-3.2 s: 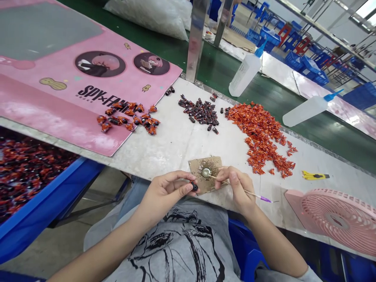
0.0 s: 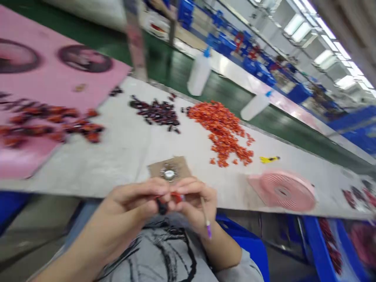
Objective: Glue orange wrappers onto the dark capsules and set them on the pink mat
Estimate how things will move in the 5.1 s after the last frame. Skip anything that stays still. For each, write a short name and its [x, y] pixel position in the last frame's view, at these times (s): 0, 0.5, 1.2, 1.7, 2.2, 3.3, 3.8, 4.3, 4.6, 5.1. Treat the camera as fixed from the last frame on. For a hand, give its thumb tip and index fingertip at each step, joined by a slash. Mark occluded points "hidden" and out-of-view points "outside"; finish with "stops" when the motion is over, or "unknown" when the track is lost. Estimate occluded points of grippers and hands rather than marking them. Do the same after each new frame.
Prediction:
wooden glue stick with purple band: [205, 215] [185, 208] [110, 211] hidden hidden [103, 189] [152, 214] [217, 155] [208, 149] [189, 159]
dark capsule: [162, 206] [152, 185] [52, 233] hidden hidden [35, 202] [105, 215] [81, 109] hidden hidden
orange wrapper: [176, 197] [165, 183] [58, 234] hidden hidden [49, 198] [114, 210] [91, 106] hidden hidden
left hand: [155, 211]/[158, 202] [162, 188]/[157, 178] outside/[32, 242] unknown
right hand: [170, 212]/[173, 197] [167, 192]/[163, 182] [93, 229]/[81, 227] unknown

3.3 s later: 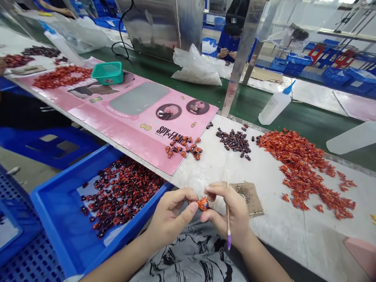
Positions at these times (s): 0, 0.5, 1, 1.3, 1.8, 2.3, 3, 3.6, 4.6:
wooden glue stick with purple band: [228, 210] [255, 244] [304, 205] [289, 193] [263, 196] [273, 192] [283, 202] [285, 206] [281, 207]
dark capsule: [200, 204] [224, 228] [198, 145] hidden hidden hidden hidden hidden hidden
orange wrapper: [204, 204] [228, 226] [202, 143] hidden hidden hidden hidden hidden hidden
dark capsule: hidden hidden hidden hidden hidden [233, 187] [245, 195] [242, 195] [243, 200]
left hand: [201, 201]/[199, 210] [221, 225]/[217, 232] [200, 146]/[202, 143] [227, 151]/[230, 154] [228, 172]/[230, 174] [237, 185]/[232, 184] [251, 195]/[246, 192] [247, 195]/[246, 190] [247, 199]/[247, 194]
right hand: [200, 212]/[202, 199] [234, 242]/[227, 229] [301, 187]/[276, 180] [267, 187]/[259, 189] [249, 194]/[246, 204] [263, 189]/[253, 196] [267, 200]/[255, 202] [267, 202]/[256, 207] [264, 204]/[254, 207]

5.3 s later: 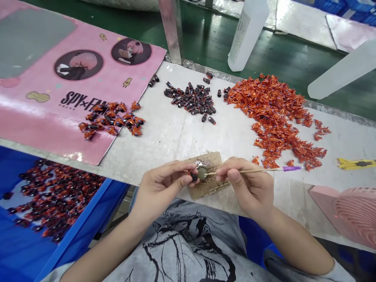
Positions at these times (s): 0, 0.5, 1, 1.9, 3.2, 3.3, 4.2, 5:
wooden glue stick with purple band: [253, 171] [246, 173] [356, 181] [258, 166] [203, 214] [205, 213] [192, 229] [183, 230]
dark capsule: [193, 176] [200, 179] [192, 176] [150, 199] [108, 215] [113, 214] [134, 209] [122, 219]
orange wrapper: hidden hidden hidden hidden [163, 188] [164, 187] [138, 210] [125, 221]
left hand: [197, 176]/[197, 167] [200, 180]/[205, 172] [191, 176]/[192, 171] [172, 194]/[174, 190] [149, 201]/[157, 192] [151, 200]/[159, 192] [169, 201]/[160, 197] [151, 213]/[152, 204]
right hand: [228, 169]/[215, 178] [224, 172]/[210, 179] [375, 168]/[313, 175] [244, 160]/[240, 162] [190, 189]/[168, 179] [189, 188]/[173, 180] [170, 212]/[158, 199] [170, 208]/[145, 213]

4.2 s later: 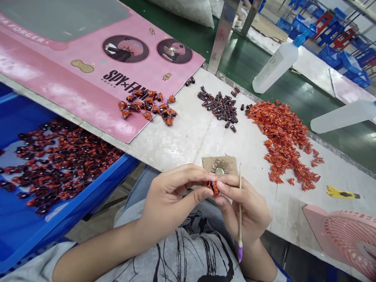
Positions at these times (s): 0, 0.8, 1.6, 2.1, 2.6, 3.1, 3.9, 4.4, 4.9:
wooden glue stick with purple band: [240, 213] [233, 213] [239, 222] [240, 199] [271, 198] [294, 208] [249, 183] [254, 179] [253, 184]
dark capsule: [211, 186] [205, 192] [212, 204] [204, 173] hidden hidden [178, 128] stops
orange wrapper: [215, 188] [209, 194] [218, 208] [201, 170] hidden hidden [176, 131] stops
dark capsule: hidden hidden hidden hidden hidden hidden [207, 162] [209, 172] [212, 173]
left hand: [214, 189]/[221, 183] [209, 194]/[210, 187] [212, 202]/[218, 210] [202, 163]/[198, 175] [187, 114]/[194, 118] [221, 119]/[221, 110] [209, 161]/[210, 155] [214, 174]/[213, 166] [216, 174]/[213, 167]
right hand: [212, 199]/[213, 185] [212, 195]/[206, 193] [205, 212]/[215, 215] [211, 185]/[214, 173] [253, 178]/[251, 171] [273, 189]/[261, 175] [233, 173]/[224, 176] [236, 169]/[224, 174] [232, 172]/[216, 175]

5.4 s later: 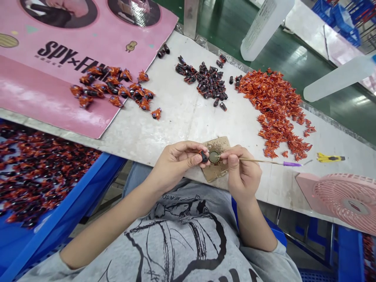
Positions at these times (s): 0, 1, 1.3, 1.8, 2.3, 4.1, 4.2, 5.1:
wooden glue stick with purple band: [258, 161] [255, 162] [255, 162] [253, 161] [254, 161] hidden [331, 256] [251, 181]
dark capsule: [204, 157] [205, 159] [205, 157] [207, 160] [207, 160] [210, 161] [209, 161] [217, 169]
left hand: [209, 158]/[206, 151] [210, 159]/[208, 151] [209, 158]/[207, 150] [210, 162]/[208, 153] [210, 162]/[207, 153] [215, 162]/[211, 156] [215, 161]/[212, 156] [223, 164]/[222, 164]

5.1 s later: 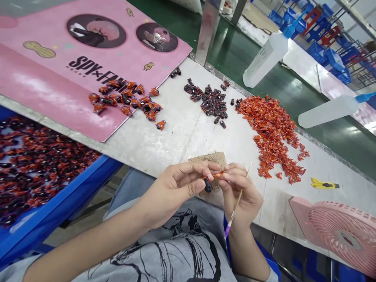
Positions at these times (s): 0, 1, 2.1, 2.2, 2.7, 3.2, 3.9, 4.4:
wooden glue stick with purple band: [239, 200] [248, 194] [216, 208] [212, 209] [206, 193] [212, 204] [217, 235] [211, 220]
dark capsule: [207, 185] [215, 189] hidden hidden hidden [178, 183] [185, 199] [194, 200]
orange wrapper: [219, 175] [233, 184] [196, 190] [190, 190] [183, 175] [185, 183] [194, 202] [189, 196]
left hand: [213, 180]/[213, 180] [222, 190]/[225, 188] [198, 184]/[200, 194] [194, 184]/[195, 193] [191, 180]/[180, 167] [178, 183]/[179, 188] [185, 202]/[193, 204] [186, 203]/[195, 196]
right hand: [219, 180]/[219, 180] [234, 187]/[234, 172] [201, 186]/[192, 183] [198, 186]/[185, 182] [191, 176]/[175, 168] [178, 203]/[187, 167] [180, 225]/[190, 206] [172, 201]/[187, 198]

